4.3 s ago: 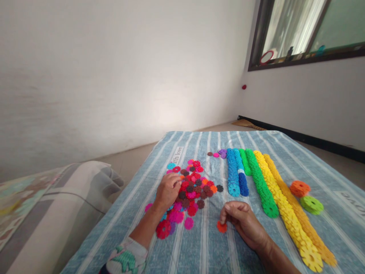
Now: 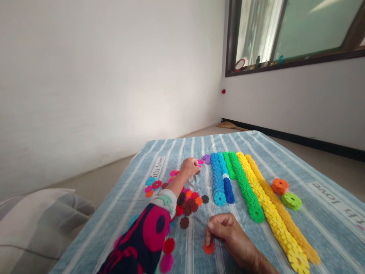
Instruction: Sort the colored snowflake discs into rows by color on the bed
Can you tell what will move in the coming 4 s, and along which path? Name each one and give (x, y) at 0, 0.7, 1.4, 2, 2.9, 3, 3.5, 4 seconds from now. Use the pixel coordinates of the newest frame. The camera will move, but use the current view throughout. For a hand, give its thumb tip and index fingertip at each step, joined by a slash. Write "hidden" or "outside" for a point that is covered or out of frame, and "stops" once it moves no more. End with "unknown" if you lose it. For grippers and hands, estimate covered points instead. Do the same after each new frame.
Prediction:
small brown snowflake disc: (197, 172) (198, 170) (197, 170) (195, 170) (194, 160) stops
left hand: (199, 169)/(199, 169) (201, 163)/(201, 162) (195, 166)/(194, 169) (195, 168)/(194, 173) (193, 160)/(193, 158) (193, 161)/(193, 160) (194, 162)/(195, 162) (195, 162)/(196, 162)

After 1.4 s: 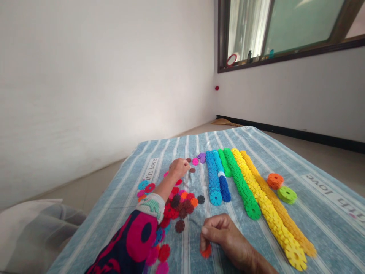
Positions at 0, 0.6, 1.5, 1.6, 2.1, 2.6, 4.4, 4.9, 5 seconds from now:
small brown snowflake disc: (192, 170) (190, 171) (188, 160) (189, 160) (190, 160) (190, 160) (193, 160) stops
left hand: (190, 166)/(188, 169) (190, 168)/(189, 173) (188, 160)/(187, 158) (188, 161)/(188, 160) (189, 162)/(190, 162) (189, 162)/(191, 161) (188, 236)/(189, 225) unknown
right hand: (201, 229)/(203, 250) (201, 230)/(204, 251) (201, 230)/(204, 249) (201, 229)/(204, 249) (201, 230)/(204, 249) (201, 231)/(203, 249) outside outside outside

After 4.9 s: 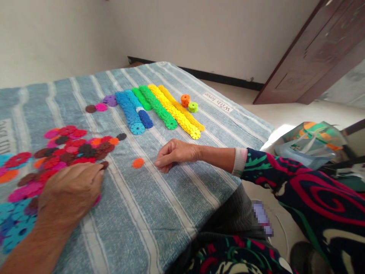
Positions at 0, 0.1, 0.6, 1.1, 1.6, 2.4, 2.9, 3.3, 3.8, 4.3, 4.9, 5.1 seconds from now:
small brown snowflake disc: (104, 165) (104, 165) (104, 165) (104, 165) (104, 165) (91, 180) (76, 180) (62, 133) (78, 117) stops
right hand: (153, 168)/(161, 169) (153, 168)/(160, 169) (150, 168)/(158, 170) (123, 176)/(132, 179) (115, 178)/(128, 182) (114, 180)/(131, 184) (117, 183)/(131, 186) (120, 187)/(129, 190) unknown

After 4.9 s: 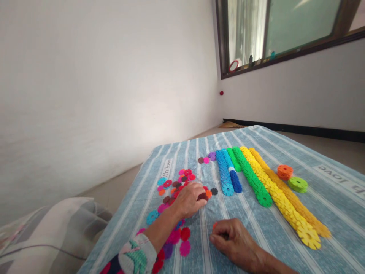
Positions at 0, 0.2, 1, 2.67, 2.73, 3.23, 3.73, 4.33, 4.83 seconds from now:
small brown snowflake disc: (202, 197) (202, 197) (203, 199) (201, 159) stops
small pink snowflake disc: hidden hidden hidden (200, 195) (200, 195) (200, 195) (200, 195) (200, 193) (198, 188)
left hand: (205, 201)/(205, 200) (205, 207)/(204, 205) (202, 202)/(204, 205) (197, 162)/(200, 163) (197, 163)/(199, 163) (196, 186)/(197, 191) (197, 201)/(197, 204) (201, 199)/(198, 202) (194, 188)/(192, 197)

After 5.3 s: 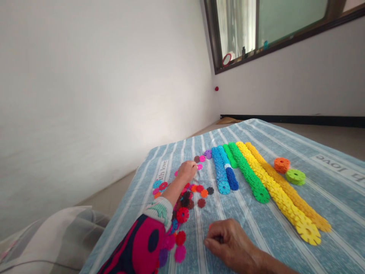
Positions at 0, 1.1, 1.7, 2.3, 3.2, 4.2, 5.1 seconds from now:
small pink snowflake disc: (200, 167) (202, 159) (202, 159) (202, 159) hidden hidden hidden
small pink snowflake disc: hidden hidden hidden (190, 184) (200, 160) (202, 158) (203, 161)
left hand: (195, 167)/(197, 172) (194, 163)/(195, 166) (189, 191)/(191, 190) (189, 189)/(191, 191) (196, 161)/(199, 159) (201, 164)/(200, 164) (178, 198)/(182, 197)

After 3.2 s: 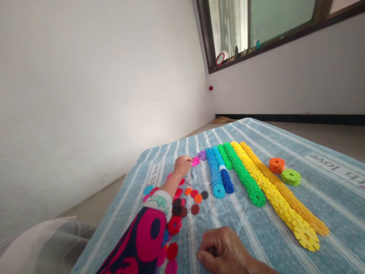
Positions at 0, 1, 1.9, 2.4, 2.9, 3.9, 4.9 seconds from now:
large red snowflake disc: (175, 225) (175, 225) (175, 225) (175, 225) (175, 225) (175, 225) (178, 236)
left hand: (190, 164)/(194, 162) (196, 166)/(194, 167) (170, 205)/(174, 204) (184, 234)/(192, 225) (161, 228)/(166, 218) (143, 224)/(151, 216) (144, 220)/(149, 213)
right hand: (203, 258)/(205, 268) (203, 257)/(204, 269) (205, 257)/(216, 272) (206, 258)/(214, 273) (204, 261)/(219, 272) (187, 260)/(184, 248) (179, 247)/(179, 231)

